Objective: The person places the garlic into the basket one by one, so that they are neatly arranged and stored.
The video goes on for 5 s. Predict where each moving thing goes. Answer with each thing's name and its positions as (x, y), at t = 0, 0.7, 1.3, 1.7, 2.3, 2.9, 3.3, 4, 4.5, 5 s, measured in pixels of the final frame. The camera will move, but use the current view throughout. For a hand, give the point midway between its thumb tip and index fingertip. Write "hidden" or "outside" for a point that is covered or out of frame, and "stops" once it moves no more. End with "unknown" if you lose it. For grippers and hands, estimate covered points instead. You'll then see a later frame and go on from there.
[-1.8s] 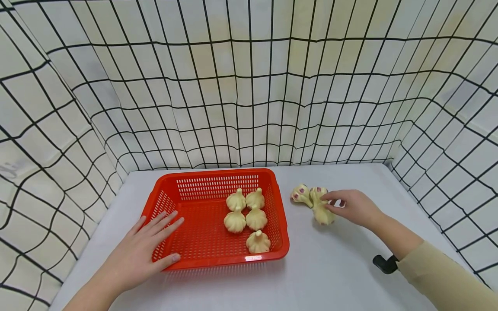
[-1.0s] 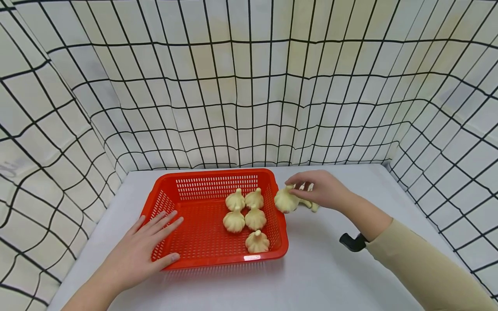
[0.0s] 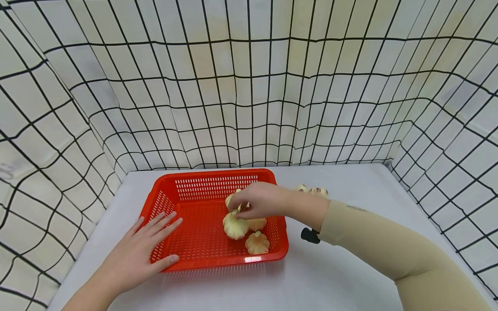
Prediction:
cream garlic bulb: (236, 225) (233, 245) stops
right hand: (225, 217) (224, 235) (222, 233) (229, 220) (257, 199) (290, 199) (303, 197) (306, 197) (305, 198) (309, 199)

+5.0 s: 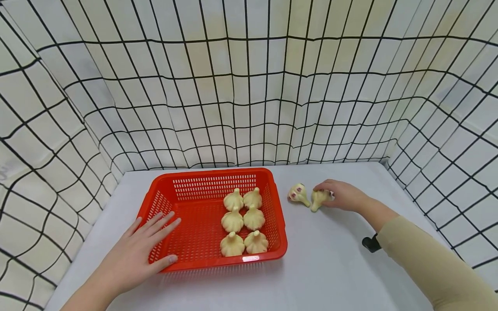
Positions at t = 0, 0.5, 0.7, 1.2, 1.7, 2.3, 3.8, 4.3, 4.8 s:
garlic bulb with purple spots: (320, 198) (319, 207) (316, 213) (316, 223) (317, 221) (318, 220) (318, 221) (320, 224) (319, 219)
right hand: (307, 197) (307, 206) (304, 212) (301, 219) (303, 216) (306, 214) (300, 215) (299, 215) (301, 209)

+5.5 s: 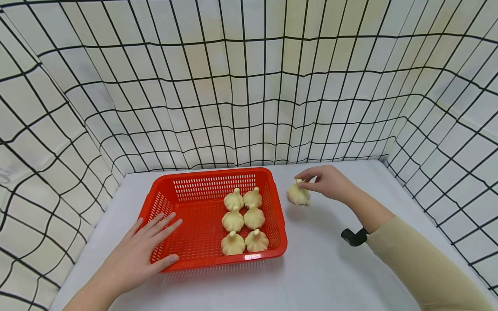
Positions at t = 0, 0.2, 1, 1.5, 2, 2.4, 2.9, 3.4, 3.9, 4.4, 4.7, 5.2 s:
garlic bulb with purple spots: (298, 194) (289, 186) (245, 176) (221, 187) (213, 196) (211, 200) stops
right hand: (287, 183) (280, 176) (235, 167) (209, 177) (199, 187) (199, 192) (204, 194) (203, 191) (204, 181) (223, 168) (247, 169) (278, 184)

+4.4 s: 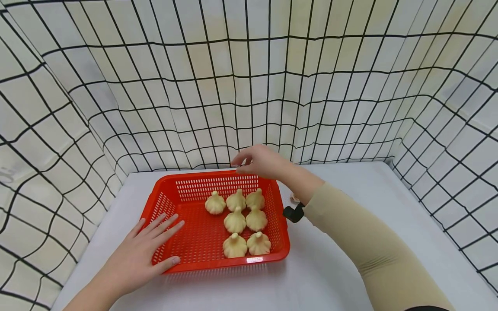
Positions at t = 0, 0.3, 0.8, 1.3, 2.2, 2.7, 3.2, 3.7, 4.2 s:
garlic bulb with purple spots: (295, 198) (295, 198) (295, 198) (295, 198) (298, 195) (303, 197) (312, 207) (311, 217) (311, 219)
right hand: (226, 169) (249, 170) (281, 186) (293, 194) (287, 196) (291, 197) (298, 204) (297, 214) (296, 212)

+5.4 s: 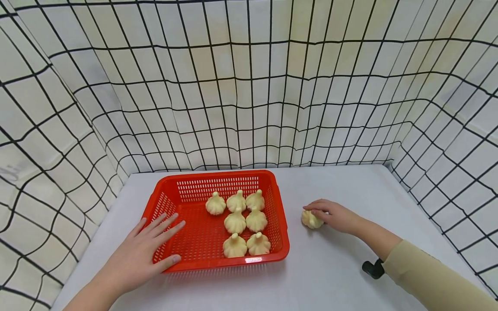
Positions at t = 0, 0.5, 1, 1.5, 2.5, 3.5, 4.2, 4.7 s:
garlic bulb with purple spots: (312, 219) (315, 218) (314, 217) (314, 217) (314, 216) (290, 184) (237, 183) (216, 192)
right hand: (298, 210) (303, 207) (307, 209) (302, 212) (305, 209) (284, 177) (228, 172) (203, 181)

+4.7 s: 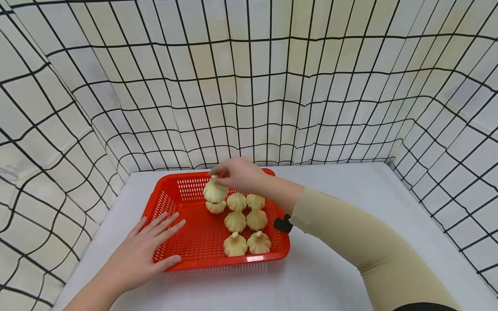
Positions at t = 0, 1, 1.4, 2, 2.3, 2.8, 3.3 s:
garlic bulb with purple spots: (216, 191) (212, 219) (213, 223) stops
right hand: (203, 180) (198, 210) (200, 213) (199, 200) (209, 191) (237, 184) (268, 194)

